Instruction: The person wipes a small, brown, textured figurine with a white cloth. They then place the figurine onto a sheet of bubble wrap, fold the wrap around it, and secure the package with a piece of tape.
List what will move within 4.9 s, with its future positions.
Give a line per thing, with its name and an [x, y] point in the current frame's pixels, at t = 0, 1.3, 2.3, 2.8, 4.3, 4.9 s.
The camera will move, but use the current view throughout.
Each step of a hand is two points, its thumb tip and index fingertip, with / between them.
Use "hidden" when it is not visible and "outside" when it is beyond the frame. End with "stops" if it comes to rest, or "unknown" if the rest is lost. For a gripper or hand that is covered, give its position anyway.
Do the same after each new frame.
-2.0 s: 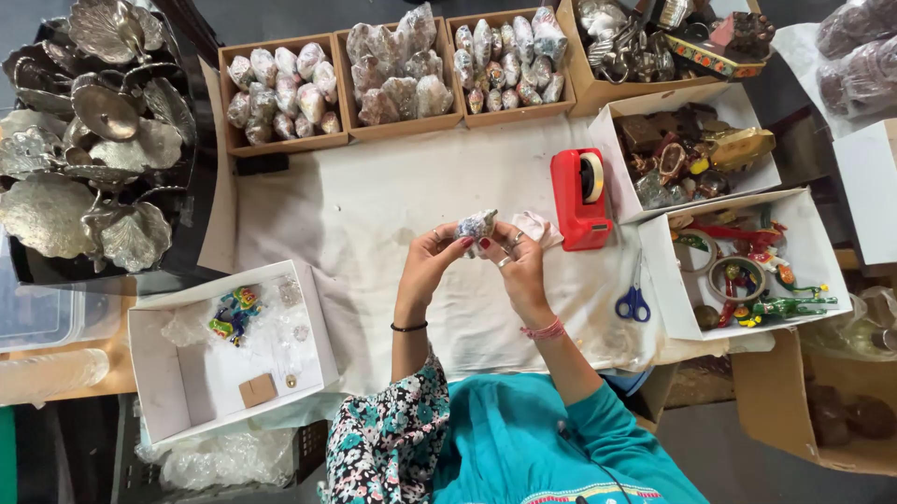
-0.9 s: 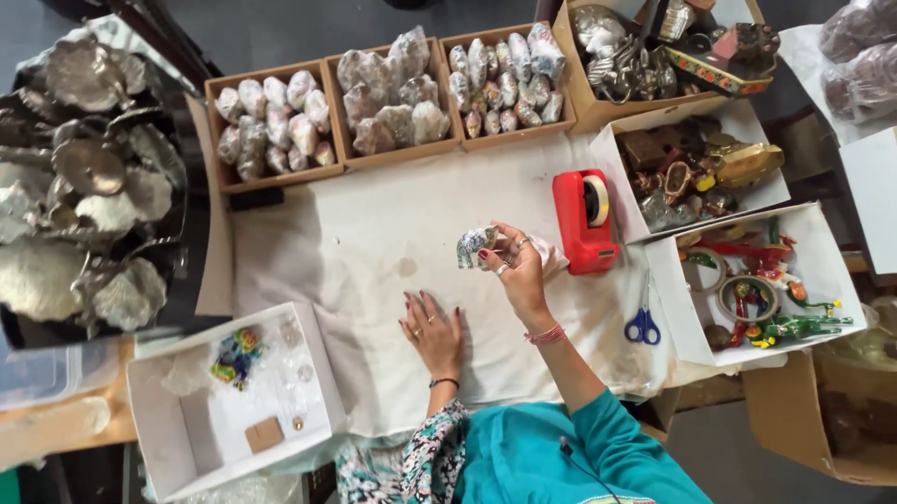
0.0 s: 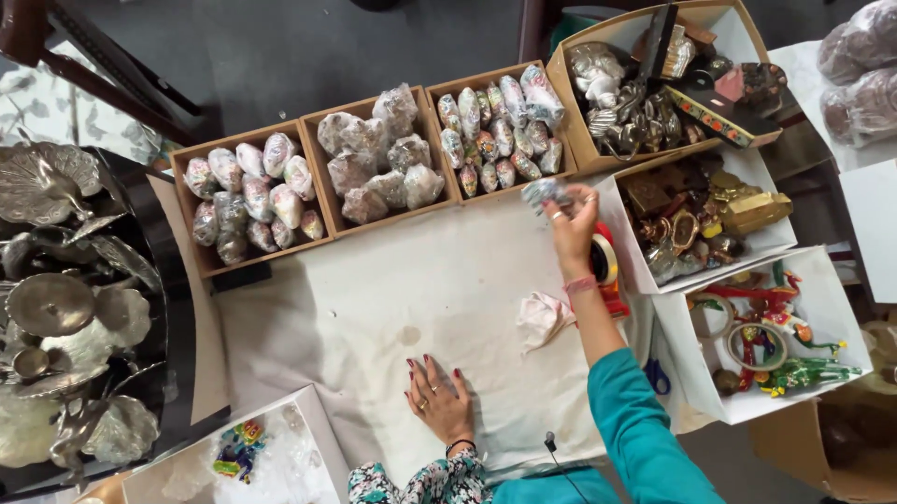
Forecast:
small plastic-wrapped painted elephant figurine: [544, 196] [536, 137] [512, 131] [513, 98] [537, 77] [537, 77]
left hand: [455, 371]/[424, 356] [457, 376]/[428, 360] [457, 373]/[428, 358] [457, 374]/[427, 357] [455, 405]/[437, 377] [218, 458]/[202, 453]
right hand: [544, 202]/[566, 191] [530, 158]/[537, 145] [518, 142]/[521, 130] [514, 111]/[522, 100] [523, 356]/[522, 332] [527, 363]/[528, 341]

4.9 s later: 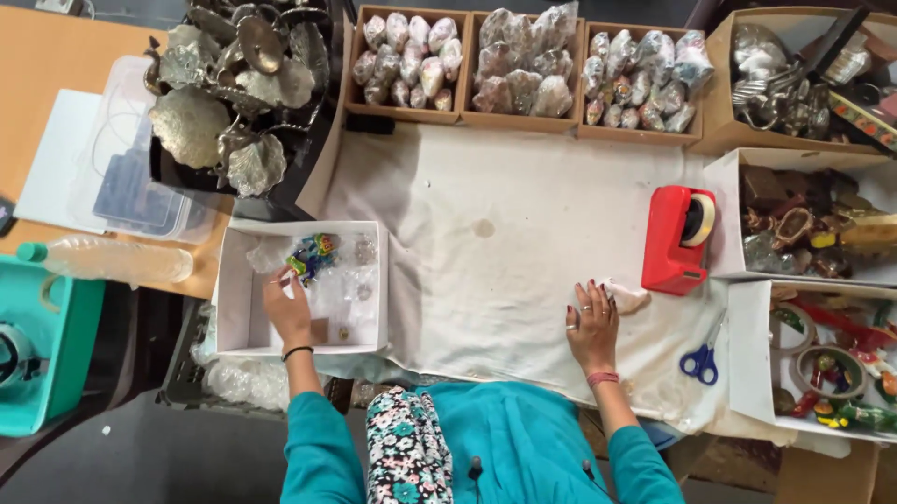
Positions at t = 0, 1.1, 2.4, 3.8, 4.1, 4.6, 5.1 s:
teal painted elephant figurine: [321, 248] [300, 258] [518, 265] [329, 277] [370, 267] [371, 277] [372, 263]
copper-brown textured figurine: [790, 227] [790, 227] [790, 227] [790, 227] [790, 227] [790, 227] [823, 222]
left hand: [293, 279]/[284, 270] [313, 257]/[292, 262] [516, 273]/[524, 254] [337, 274]/[319, 268] [372, 269]/[372, 251] [378, 278]/[372, 261] [405, 312]/[395, 301]
right hand: [570, 308]/[578, 286] [578, 312]/[586, 289] [581, 311]/[589, 288] [584, 310]/[591, 289] [580, 307]/[589, 287] [748, 245]/[778, 237] [810, 213]/[828, 214]

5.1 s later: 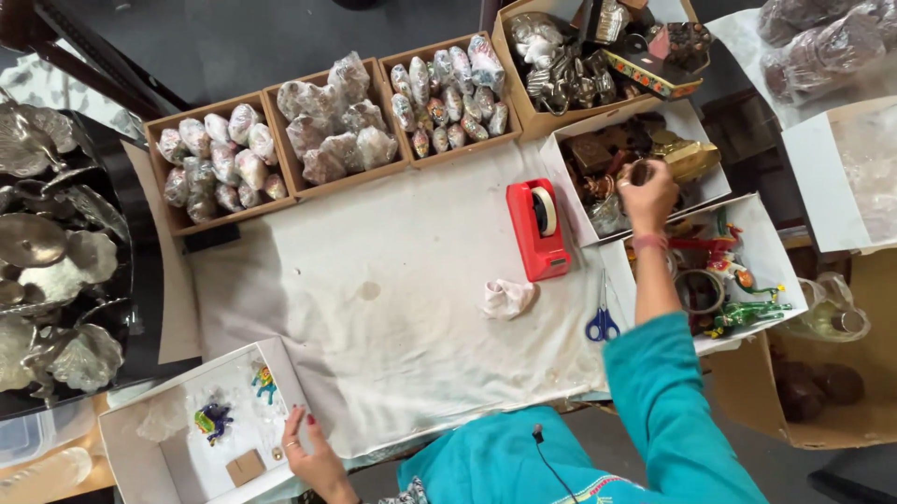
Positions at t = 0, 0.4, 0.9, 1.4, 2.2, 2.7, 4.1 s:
copper-brown textured figurine: [638, 175] [544, 243] [431, 310] [388, 283] [382, 283] [358, 298] [362, 291]
small white wiping cloth: [507, 298] [507, 298] [507, 298] [498, 297] [358, 280] [346, 301] [351, 313]
left hand: [306, 422]/[293, 414] [431, 362]/[423, 342] [440, 316]/[447, 301] [403, 292]/[399, 272] [376, 289]/[396, 273] [355, 297]/[366, 275] [350, 288]/[363, 288]
right hand: [624, 172]/[638, 168] [585, 251]/[570, 234] [454, 329]/[452, 300] [507, 302]/[497, 285] [367, 302]/[367, 264] [361, 330]/[350, 298] [368, 325]/[347, 310]

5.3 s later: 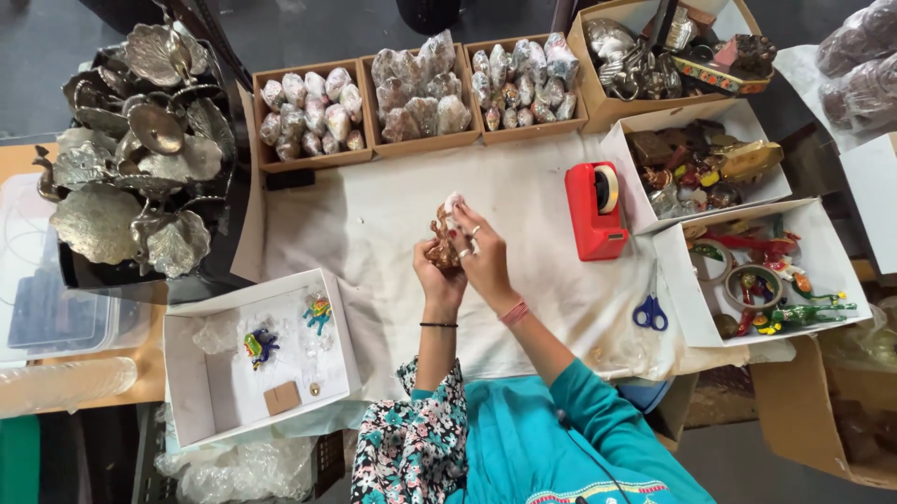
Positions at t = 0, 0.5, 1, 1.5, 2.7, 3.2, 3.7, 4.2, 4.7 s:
small white wiping cloth: [454, 213] [458, 213] [468, 227] [485, 221] [450, 225] [444, 225] [447, 215] [471, 228] [457, 240]
left hand: [430, 241]/[446, 231] [421, 246]/[442, 234] [426, 242]/[454, 234] [431, 233]/[459, 230] [424, 238]/[440, 252] [418, 239]/[438, 255] [413, 237]/[438, 242] [407, 238]/[427, 232] [411, 238]/[432, 232]
right hand: [460, 227]/[455, 208] [462, 232]/[455, 217] [465, 229]/[467, 218] [488, 215]/[490, 204] [466, 233]/[457, 222] [463, 245]/[449, 232] [462, 252]/[446, 249] [476, 227]/[484, 218] [460, 255]/[451, 235]

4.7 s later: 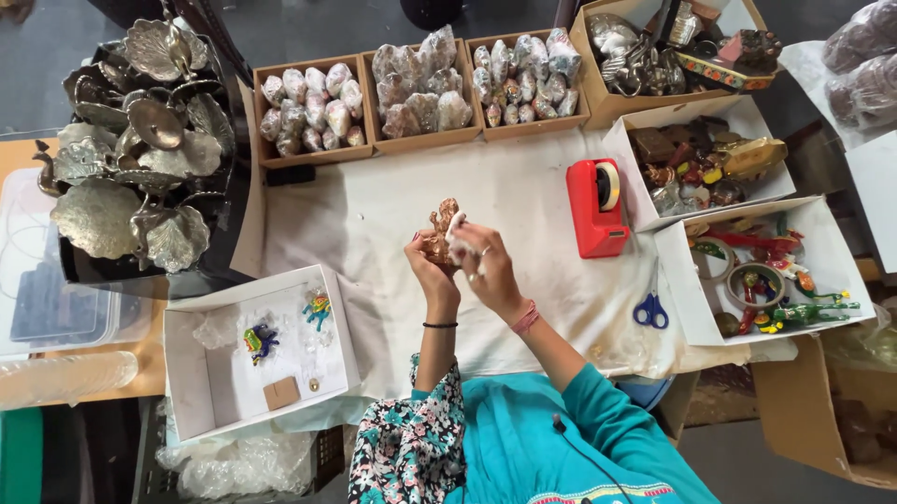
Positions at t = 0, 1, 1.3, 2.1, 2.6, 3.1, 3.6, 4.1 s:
copper-brown textured figurine: [440, 235] [438, 234] [444, 232] [449, 247] [440, 250] [431, 240] [427, 228] [425, 224]
small white wiping cloth: [460, 238] [454, 240] [463, 216] [454, 211] [450, 208] [435, 206] [434, 209] [468, 228]
left hand: [414, 237]/[435, 231] [407, 238]/[428, 236] [407, 236]/[433, 234] [424, 237]/[443, 240] [413, 230]/[430, 241] [409, 229]/[431, 219] [412, 233]/[430, 219] [402, 229]/[418, 207]
right hand: [463, 254]/[454, 233] [455, 253]/[455, 239] [471, 218]/[464, 213] [464, 219]/[458, 210] [448, 235]/[441, 234] [441, 260]/[422, 250] [462, 253]/[435, 242] [481, 239]/[473, 225]

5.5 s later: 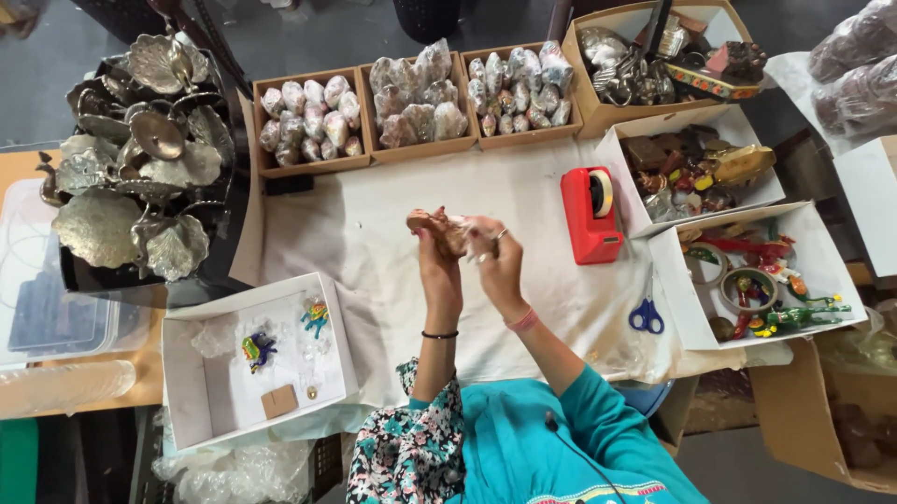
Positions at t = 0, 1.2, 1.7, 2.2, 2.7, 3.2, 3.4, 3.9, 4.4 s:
small white wiping cloth: [467, 234] [448, 223] [447, 227] [472, 236] [476, 226] [458, 222] [460, 233] [462, 242] [460, 261]
left hand: [419, 231]/[441, 212] [420, 226]/[425, 214] [412, 231]/[422, 215] [396, 232]/[416, 215] [410, 232]/[429, 217] [423, 233]/[439, 218] [422, 236]/[439, 219] [430, 236]/[442, 221] [430, 232]/[437, 215]
right hand: [464, 238]/[464, 221] [456, 260]/[442, 243] [458, 246]/[446, 232] [469, 254]/[473, 245] [481, 234]/[482, 219] [463, 256]/[446, 251] [457, 262]/[447, 255] [467, 262]/[450, 253] [468, 268]/[457, 256]

